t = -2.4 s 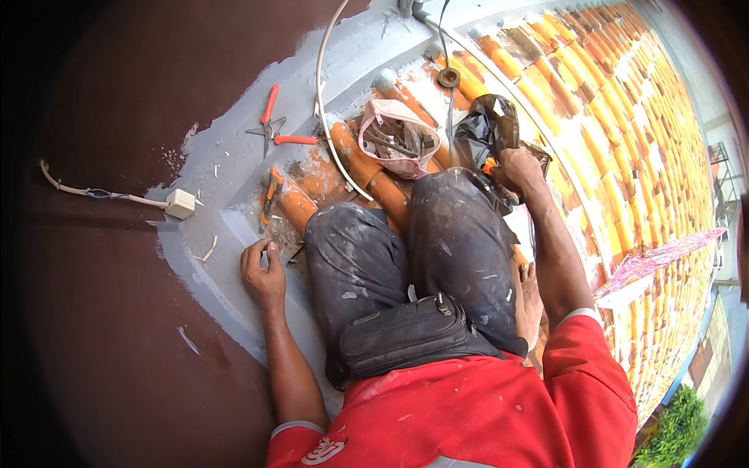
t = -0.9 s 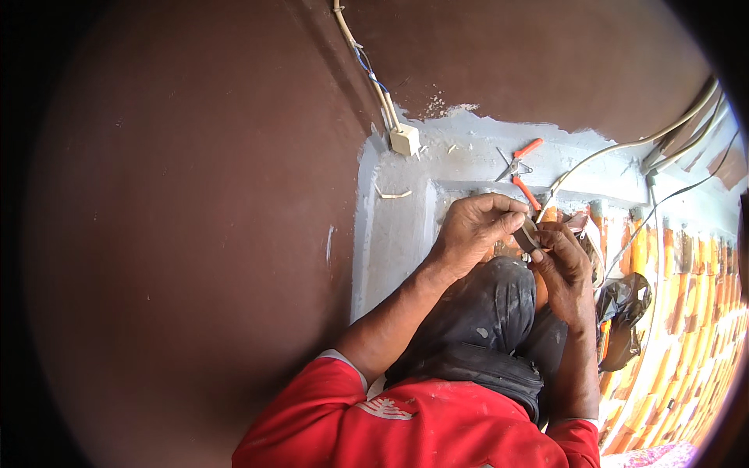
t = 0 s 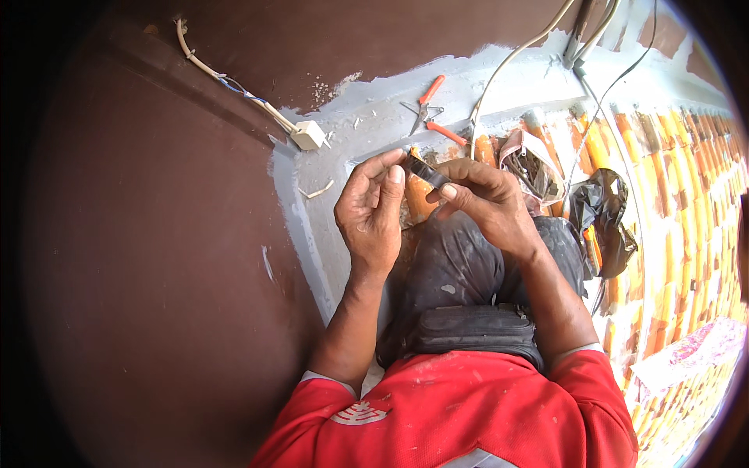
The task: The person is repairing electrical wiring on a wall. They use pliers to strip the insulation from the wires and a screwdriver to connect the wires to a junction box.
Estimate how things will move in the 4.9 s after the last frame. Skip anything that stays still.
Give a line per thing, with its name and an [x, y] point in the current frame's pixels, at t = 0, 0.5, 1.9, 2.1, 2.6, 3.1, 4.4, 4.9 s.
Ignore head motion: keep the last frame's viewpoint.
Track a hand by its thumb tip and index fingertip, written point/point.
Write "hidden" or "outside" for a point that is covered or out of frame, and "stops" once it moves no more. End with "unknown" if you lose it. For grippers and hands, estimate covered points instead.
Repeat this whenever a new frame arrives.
black electrical tape roll: [426, 173] [436, 175] [421, 191] [354, 182] [370, 185] [379, 188] stops
left hand: [400, 172]/[402, 153] [428, 189]/[420, 169] [398, 179]/[398, 168] [367, 184]/[349, 167] [372, 194]/[371, 173] [381, 195]/[380, 171] [377, 246]/[381, 237] [380, 239]/[377, 226]
right hand: [444, 189]/[435, 181] [450, 198]/[446, 180] [449, 210]/[441, 183] [485, 211]/[483, 192] [606, 247]/[607, 245] [557, 192]/[555, 184] [469, 418]/[464, 425] [559, 326]/[558, 330]

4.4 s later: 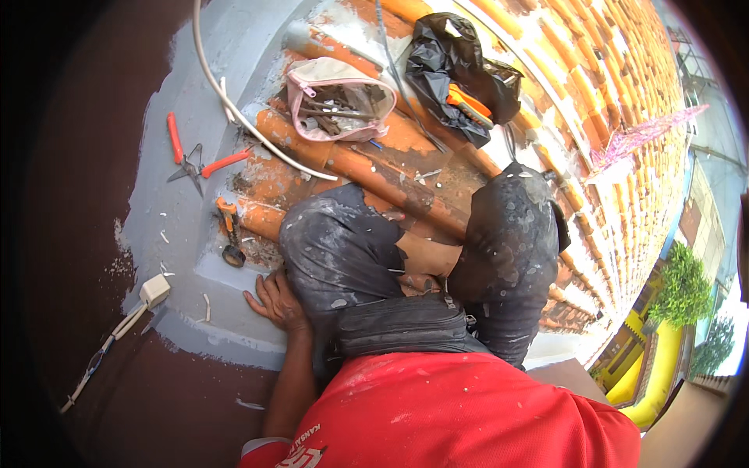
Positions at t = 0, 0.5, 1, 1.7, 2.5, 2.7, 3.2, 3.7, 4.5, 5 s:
left hand: [282, 282]/[276, 272] [277, 277]/[264, 273] [283, 274]/[281, 268] [288, 273]/[284, 269] [400, 283]/[405, 274] [417, 322]/[414, 316] [440, 349]/[435, 340] [437, 333]/[435, 318] [449, 335]/[452, 327] [510, 337]/[507, 316]
right hand: [478, 315]/[480, 320] [485, 204]/[488, 203] [480, 189]/[487, 186] [501, 311]/[507, 302] [528, 321]/[521, 331] [529, 307]/[524, 322] [522, 337]/[518, 328] [507, 339]/[503, 327] [536, 321]/[536, 329] [535, 319]/[539, 324]

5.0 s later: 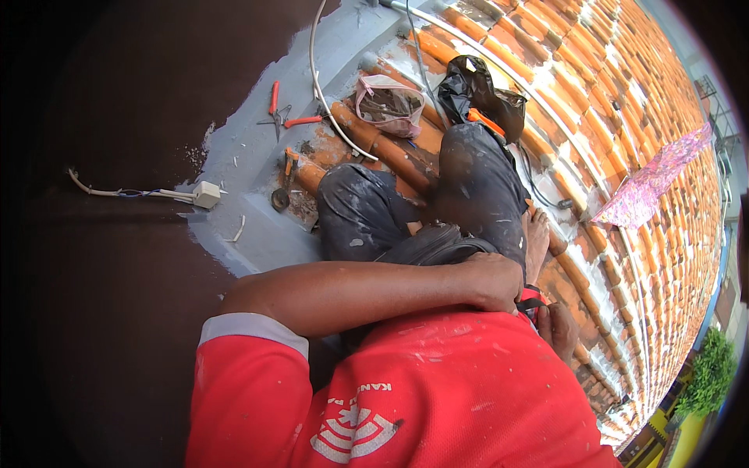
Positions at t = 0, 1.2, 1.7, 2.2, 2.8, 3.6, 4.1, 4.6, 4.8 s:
clear-handled tester screwdriver with red shaft: [411, 195] [411, 195] [412, 194] [337, 107] [237, 117] [120, 167] [120, 173] [116, 174] [113, 178]
left hand: [510, 314]/[509, 297] [360, 194]/[355, 195] [395, 188]/[396, 187] [315, 99]/[320, 107] [220, 138]/[232, 139] [267, 176]/[263, 186] stops
right hand: [540, 308]/[545, 317] [505, 314]/[503, 309] [486, 226]/[486, 218] [355, 115]/[359, 109] [258, 72]/[239, 99] [127, 104]/[125, 135] [125, 115]/[123, 141] [119, 123]/[124, 147] [113, 129]/[124, 149]

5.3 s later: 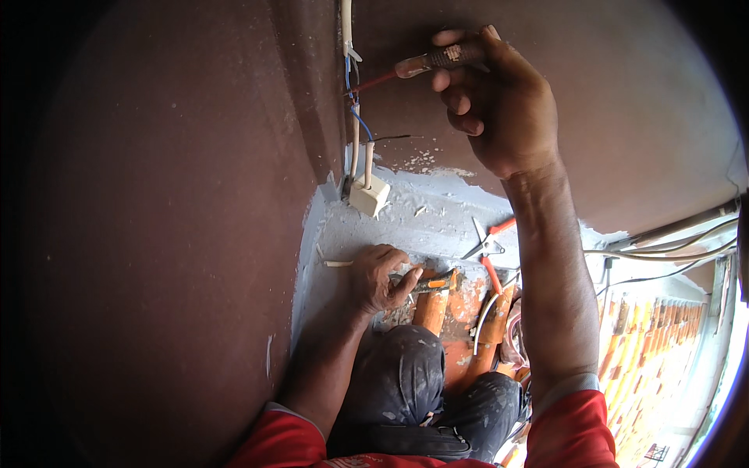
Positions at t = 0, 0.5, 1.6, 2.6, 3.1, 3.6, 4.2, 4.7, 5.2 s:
clear-handled tester screwdriver with red shaft: [419, 64] [420, 66] [488, 105] [499, 191] [536, 244] [539, 262] [552, 250] [535, 263] [535, 261]
left hand: [417, 269]/[405, 264] [418, 270]/[405, 265] [416, 270]/[404, 266] [406, 256]/[402, 260] [494, 281]/[497, 291] [512, 294]/[507, 310] [499, 290]/[501, 301] [519, 287]/[515, 306] [512, 283]/[503, 300]
right hand: [494, 32]/[438, 41] [499, 32]/[436, 41] [589, 71]/[515, 58] [569, 117]/[536, 110] [599, 168]/[565, 172] [610, 176]/[587, 187] [615, 192]/[605, 196] [591, 191]/[579, 201] [590, 199]/[588, 208]

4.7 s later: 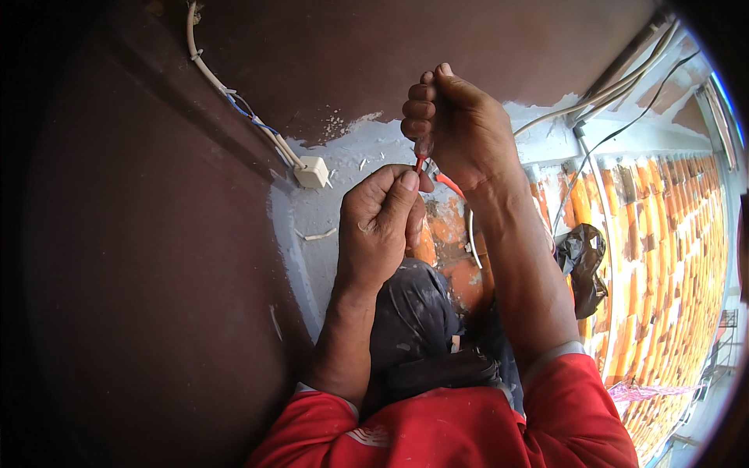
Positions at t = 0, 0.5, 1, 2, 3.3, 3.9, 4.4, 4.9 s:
clear-handled tester screwdriver with red shaft: [423, 147] [429, 147] [392, 129] [275, 71] [282, 73] [277, 77] [280, 70] [276, 77]
left hand: [413, 172]/[431, 192] [419, 174]/[427, 194] [356, 158]/[377, 166] [390, 215]/[379, 214] [395, 219]/[382, 212] stops
right hand: [447, 65]/[435, 79] [453, 72]/[447, 79] [429, 69]/[407, 67] [305, 11]/[280, 17] [311, 12]/[292, 15] [310, 13]/[291, 17] [310, 7]/[297, 6] [303, 12]/[294, 23]

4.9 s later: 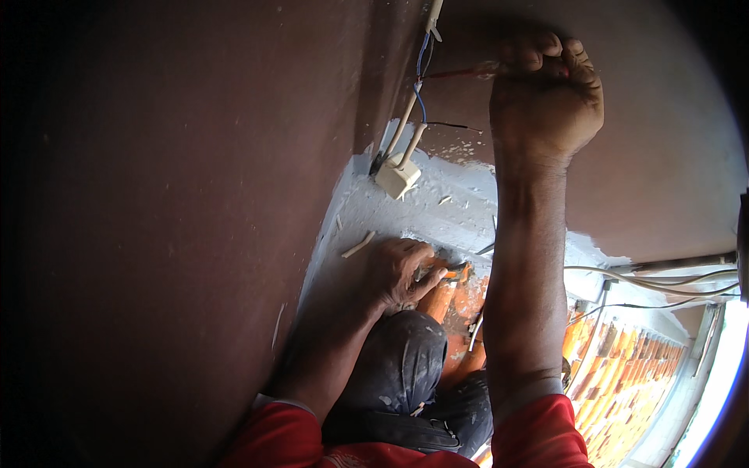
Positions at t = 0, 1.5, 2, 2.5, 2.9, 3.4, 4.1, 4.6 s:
clear-handled tester screwdriver with red shaft: [487, 70] [490, 68] [492, 70] [495, 67] [511, 77] [568, 273] [468, 361] hidden
left hand: [442, 272]/[432, 256] [443, 274]/[432, 256] [444, 275]/[431, 257] [444, 273]/[431, 255] [443, 274]/[431, 259] [458, 260]/[473, 254] [487, 318]/[486, 333] [508, 313]/[507, 301]
right hand: [575, 53]/[566, 55] [577, 64]/[577, 44] [581, 68]/[583, 48] [581, 73]/[579, 49] [596, 84]/[596, 67] [623, 280]/[629, 264] [483, 374]/[470, 368] [512, 341]/[521, 332]

